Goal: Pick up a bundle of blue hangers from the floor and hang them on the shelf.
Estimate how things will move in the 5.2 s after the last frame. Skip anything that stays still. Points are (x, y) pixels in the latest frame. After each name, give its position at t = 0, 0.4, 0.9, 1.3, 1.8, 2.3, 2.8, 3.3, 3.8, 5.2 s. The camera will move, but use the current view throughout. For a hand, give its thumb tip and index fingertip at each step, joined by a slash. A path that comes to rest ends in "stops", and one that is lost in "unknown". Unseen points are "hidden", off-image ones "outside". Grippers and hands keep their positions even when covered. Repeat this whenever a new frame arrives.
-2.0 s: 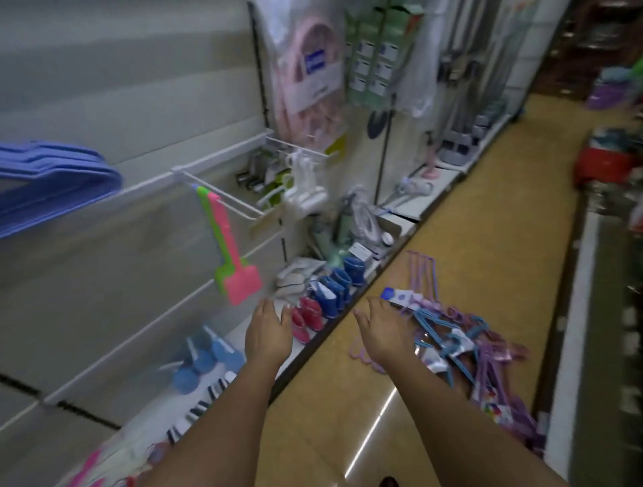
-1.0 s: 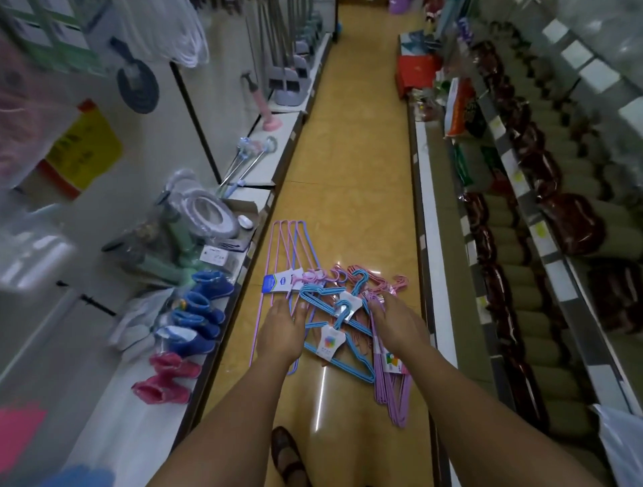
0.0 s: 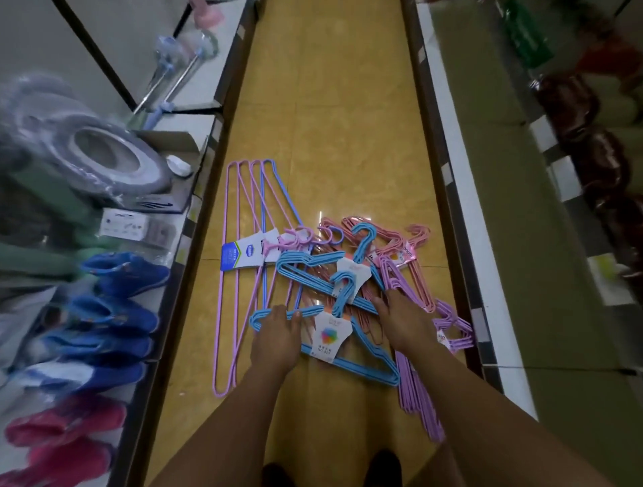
bundle of light blue hangers: (330, 336) (330, 336) (329, 336) (317, 342) (310, 332) (262, 310) outside hidden hidden hidden
left hand: (296, 309)/(289, 309) (303, 312)/(301, 314) (304, 320)/(301, 301) (300, 324)/(305, 302) (281, 310)/(285, 300) (196, 279)/(212, 254) outside unknown
right hand: (374, 294)/(383, 298) (356, 309)/(363, 314) (345, 327)/(348, 306) (339, 337)/(337, 317) (327, 321)/(324, 301) (313, 270)/(309, 251) (167, 142)/(159, 120) unknown

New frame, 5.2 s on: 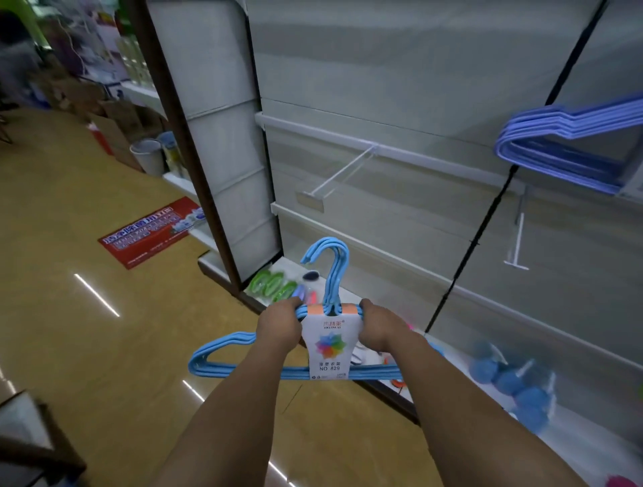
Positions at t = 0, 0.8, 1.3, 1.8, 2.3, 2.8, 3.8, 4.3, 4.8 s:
bundle of light blue hangers: (331, 345) (309, 214) (374, 168) (422, 130) (438, 94) (410, 100) (426, 112) (430, 112) (431, 113)
left hand: (289, 318)/(301, 309) (291, 182)/(306, 178) (372, 123)/(377, 126) (426, 82)/(417, 92) outside outside (443, 69)/(433, 72) (447, 65)/(434, 72) (445, 69)/(437, 64)
right hand: (359, 330)/(360, 309) (312, 185)/(337, 189) (383, 129)/(410, 143) (438, 89)/(460, 109) (458, 56)/(479, 75) (424, 70)/(445, 77) (450, 80)/(469, 82) (453, 77)/(470, 92) (453, 79)/(485, 80)

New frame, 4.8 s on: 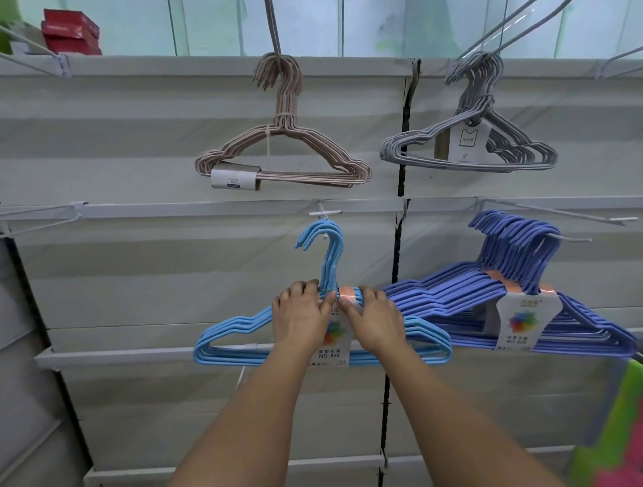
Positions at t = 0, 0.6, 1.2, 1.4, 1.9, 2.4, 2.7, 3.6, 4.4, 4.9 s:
left hand: (331, 287)/(313, 277) (313, 326)/(290, 302) (368, 434)/(353, 421) outside outside unknown
right hand: (341, 295)/(361, 283) (359, 316)/(377, 299) (437, 458)/(455, 446) outside outside unknown

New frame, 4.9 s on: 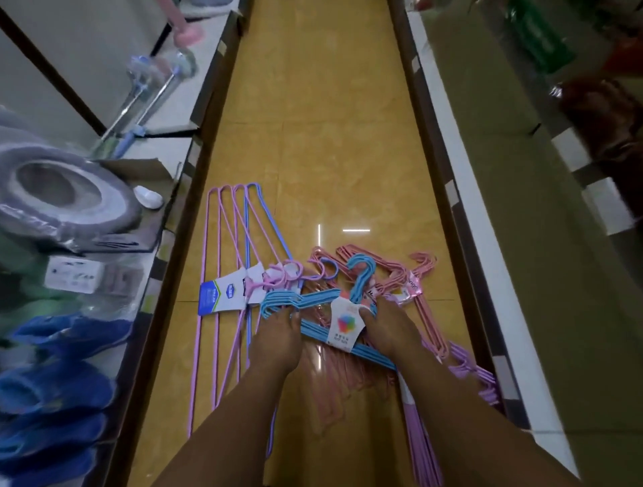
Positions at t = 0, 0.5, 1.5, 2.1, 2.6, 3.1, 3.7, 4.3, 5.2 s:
bundle of light blue hangers: (346, 324) (345, 324) (333, 356) (291, 341) (237, 321) outside hidden hidden hidden
left hand: (294, 310)/(294, 312) (312, 305)/(304, 288) (314, 349)/(308, 334) (253, 325)/(263, 309) (132, 288)/(161, 266) unknown
right hand: (360, 304)/(375, 297) (358, 313)/(361, 302) (350, 328)/(349, 318) (298, 321)/(303, 299) (278, 281)/(267, 225) outside unknown

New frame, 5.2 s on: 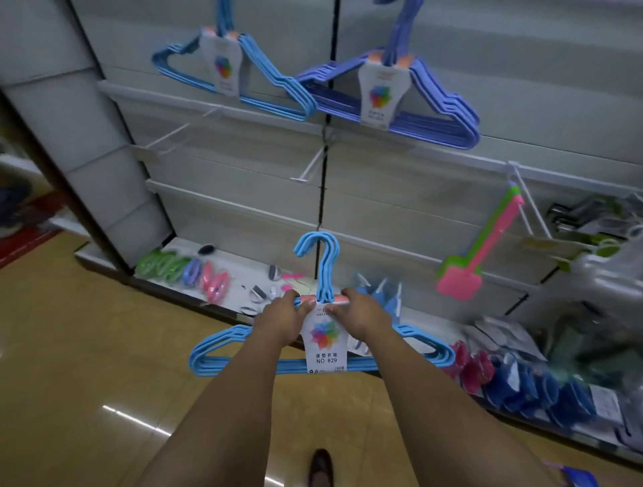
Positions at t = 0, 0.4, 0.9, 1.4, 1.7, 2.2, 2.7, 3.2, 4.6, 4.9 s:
bundle of light blue hangers: (325, 335) (277, 284) (243, 235) (198, 171) (201, 116) (206, 72) (205, 63) (214, 65) (236, 66) (220, 62)
left hand: (311, 297)/(298, 302) (262, 247)/(252, 253) (227, 197)/(221, 204) (180, 125)/(182, 129) (181, 66)/(186, 70) outside outside outside (208, 16)/(214, 19) (211, 50)/(215, 45)
right hand: (325, 303)/(342, 295) (273, 253)/(288, 251) (236, 203)/(255, 207) (191, 133)/(217, 140) (192, 74)/(219, 86) (197, 31)/(225, 24) (202, 26)/(229, 18) (213, 29)/(240, 27) (234, 45)/(254, 38) (237, 72)/(260, 64)

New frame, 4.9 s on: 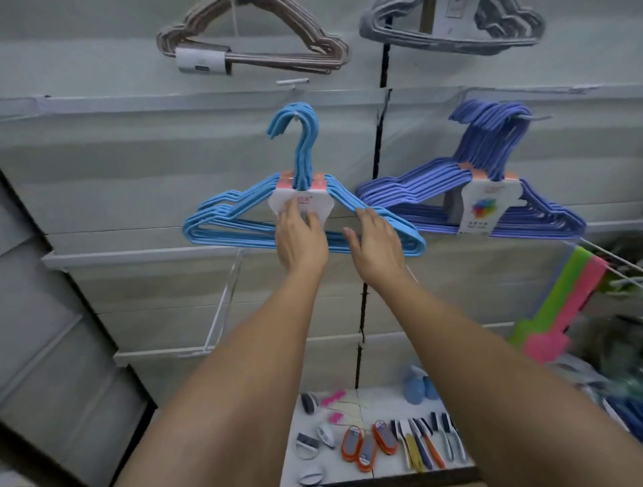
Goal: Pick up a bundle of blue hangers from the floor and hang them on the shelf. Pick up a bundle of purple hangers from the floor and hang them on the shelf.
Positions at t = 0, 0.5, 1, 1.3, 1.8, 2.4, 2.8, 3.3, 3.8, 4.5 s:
left hand: (306, 208)/(297, 199) (355, 312)/(345, 305) (537, 448)/(517, 442) outside outside outside outside outside outside outside
right hand: (346, 227)/(360, 208) (408, 343)/(424, 326) outside outside outside outside outside outside outside outside

